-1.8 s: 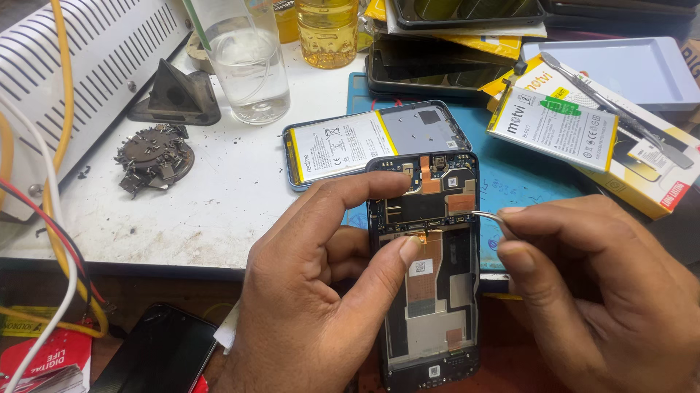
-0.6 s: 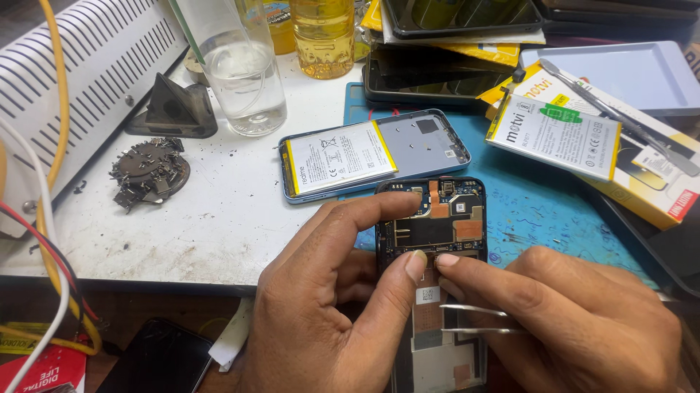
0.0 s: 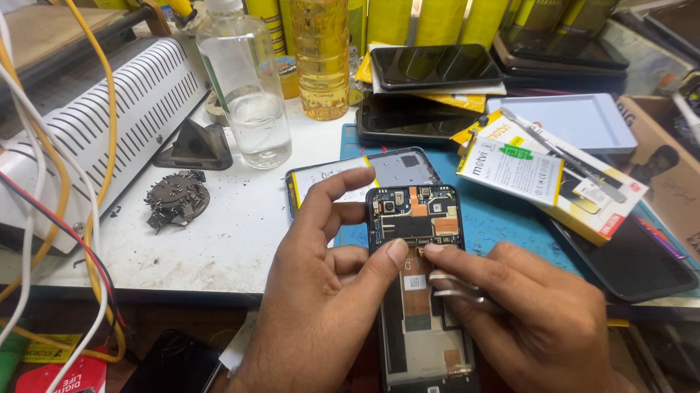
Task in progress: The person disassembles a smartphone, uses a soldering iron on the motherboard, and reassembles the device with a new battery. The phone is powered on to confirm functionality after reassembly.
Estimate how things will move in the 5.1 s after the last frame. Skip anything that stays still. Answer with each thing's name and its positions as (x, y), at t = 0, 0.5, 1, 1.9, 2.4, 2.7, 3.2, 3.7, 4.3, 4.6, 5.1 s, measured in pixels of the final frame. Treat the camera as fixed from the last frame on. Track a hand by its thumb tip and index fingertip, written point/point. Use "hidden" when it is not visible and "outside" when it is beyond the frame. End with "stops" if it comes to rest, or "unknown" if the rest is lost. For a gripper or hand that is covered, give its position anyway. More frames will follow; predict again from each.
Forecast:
opened smartphone chassis: (421, 284) (406, 219) (409, 199) (410, 212) (412, 215) (412, 216) (412, 215) (409, 216) stops
curved metal tweezers: (468, 291) (513, 221) (504, 188) (510, 199) (506, 189) (505, 189) (507, 189) (507, 191) (505, 195) (513, 193) (467, 177)
left hand: (399, 250)/(373, 175) (364, 198)/(328, 156) (356, 204)/(327, 149) (372, 228)/(346, 137) (370, 236)/(342, 152) (370, 236)/(340, 149) (362, 226)/(338, 151) (360, 220)/(338, 153) (370, 229)/(337, 160) (371, 229)/(336, 160) (376, 227)/(346, 152)
right hand: (447, 290)/(437, 245) (471, 217)/(466, 176) (468, 188)/(467, 162) (474, 193)/(479, 171) (474, 188)/(479, 165) (473, 190)/(474, 176) (474, 191)/(474, 179) (471, 190)/(473, 176) (469, 194)/(469, 181) (476, 183)/(483, 171) (471, 194)/(478, 171)

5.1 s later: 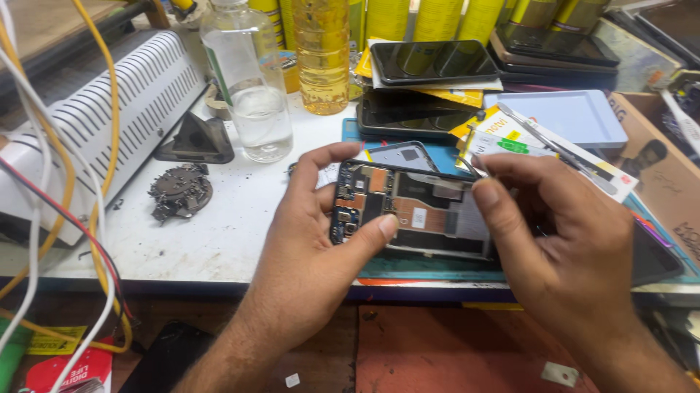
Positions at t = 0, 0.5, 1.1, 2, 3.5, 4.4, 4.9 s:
opened smartphone chassis: (421, 213) (430, 209) (428, 209) (429, 206) (418, 212) (409, 207) (353, 202)
curved metal tweezers: (481, 171) (466, 212) (431, 213) (428, 213) (533, 239) stops
left hand: (392, 221)/(359, 148) (397, 226)/(377, 148) (399, 226)/(372, 154) (400, 221)/(378, 154) (390, 225)/(366, 156) (370, 228)/(347, 157) (318, 221)/(297, 151)
right hand: (486, 188)/(492, 165) (444, 217)/(452, 188) (440, 219)/(444, 198) (446, 224)/(439, 198) (543, 168)/(554, 137) (500, 120)/(525, 91) (206, 51)/outside

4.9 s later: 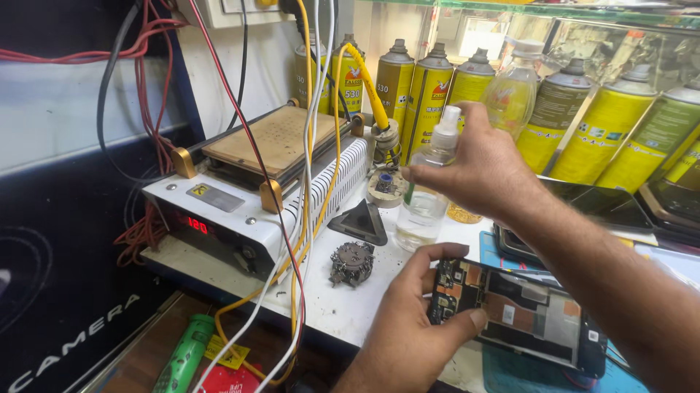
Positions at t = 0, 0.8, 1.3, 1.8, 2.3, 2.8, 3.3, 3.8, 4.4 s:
opened smartphone chassis: (514, 313) (505, 296) (505, 303) (549, 347) (547, 346) (540, 333) stops
yellow-handled soldering iron: (378, 112) (384, 116) (421, 35) outside outside outside outside outside outside
clear spray bottle: (428, 188) (472, 202) stops
left hand: (483, 319)/(466, 258) (474, 305)/(451, 248) (470, 314)/(455, 253) (514, 335)/(501, 260) (516, 333)/(497, 266) (505, 328)/(484, 256) (507, 331)/(488, 258) (509, 329)/(490, 256) (508, 335)/(490, 262)
right hand: (412, 174)/(469, 101) (378, 110)/(393, 89) (423, 33)/(417, 46) outside outside outside outside outside outside

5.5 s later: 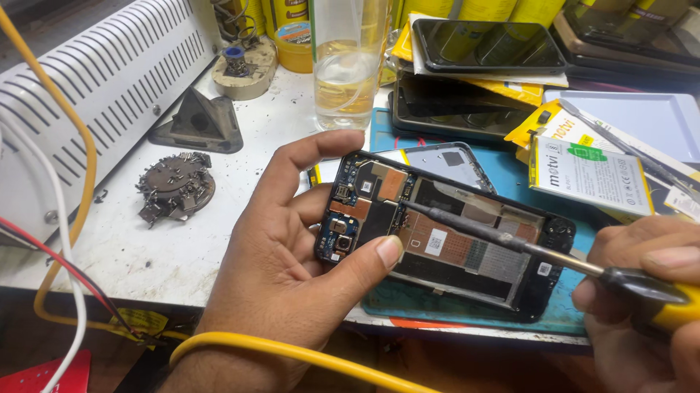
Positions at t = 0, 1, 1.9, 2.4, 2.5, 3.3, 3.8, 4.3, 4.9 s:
opened smartphone chassis: (442, 235) (439, 234) (442, 229) (438, 230) (438, 230) (441, 230) (441, 228) (432, 227) (426, 231)
yellow-handled soldering iron: (654, 297) (664, 312) (651, 299) (640, 295) (636, 295) (650, 303) (652, 308) (637, 310) (659, 304)
left hand: (392, 246)/(356, 143) (387, 248)/(349, 146) (390, 244)/(349, 142) (389, 244)/(347, 141) (389, 244)/(347, 140) (388, 243)/(344, 141) (388, 244)/(346, 141) (376, 239)/(340, 144) (368, 240)/(333, 151)
right hand: (655, 298)/(648, 252) outside/(673, 268) outside/(658, 265) (690, 325)/(650, 258) (679, 321)/(647, 257) (692, 323)/(654, 248) (699, 320)/(663, 266) (672, 308)/(681, 255) (691, 315)/outside

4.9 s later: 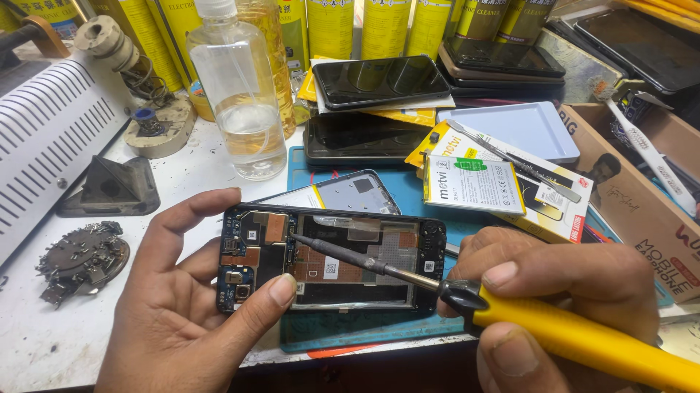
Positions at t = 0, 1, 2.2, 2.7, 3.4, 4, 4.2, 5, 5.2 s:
opened smartphone chassis: (332, 262) (329, 265) (332, 264) (333, 266) (319, 282) (308, 287) (298, 285) (329, 283) (335, 282)
yellow-handled soldering iron: (481, 302) (481, 307) (490, 296) (491, 297) (336, 22) outside outside (61, 18) (61, 18)
left hand: (276, 282)/(234, 203) (278, 287)/(232, 205) (283, 285)/(235, 202) (284, 286)/(237, 202) (274, 298)/(236, 205) (267, 306)/(241, 205) (273, 308)/(247, 205) (285, 299)/(243, 200) (284, 304)/(243, 203)
right hand: (496, 309)/(524, 274) (494, 323)/(523, 266) (510, 294)/(509, 255) (510, 294)/(513, 251) (348, 10)/(341, 69) outside outside (360, 361)/(383, 218) (378, 342)/(408, 223)

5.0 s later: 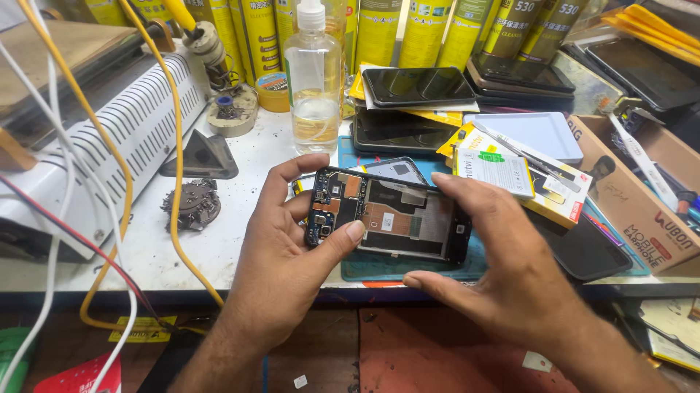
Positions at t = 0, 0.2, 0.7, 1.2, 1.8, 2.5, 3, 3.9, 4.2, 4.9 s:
opened smartphone chassis: (389, 218) (391, 221) (391, 221) (396, 215) (391, 240) (398, 265) (398, 270) (388, 267) (385, 268) (378, 246)
left hand: (359, 225)/(328, 157) (358, 230)/(327, 160) (360, 237)/(329, 159) (353, 231)/(314, 143) (358, 238)/(331, 159) (375, 254)/(356, 184) (377, 247)/(358, 195) (372, 234)/(351, 185) (368, 233)/(348, 187) (340, 214)/(309, 175)
right hand: (409, 274)/(437, 168) (416, 272)/(449, 181) (411, 268)/(450, 185) (408, 267)/(464, 197) (395, 247)/(427, 200) (423, 246)/(441, 212) (413, 243)/(431, 215) (415, 251)/(424, 221) (413, 254)/(422, 223) (479, 204)/(495, 145)

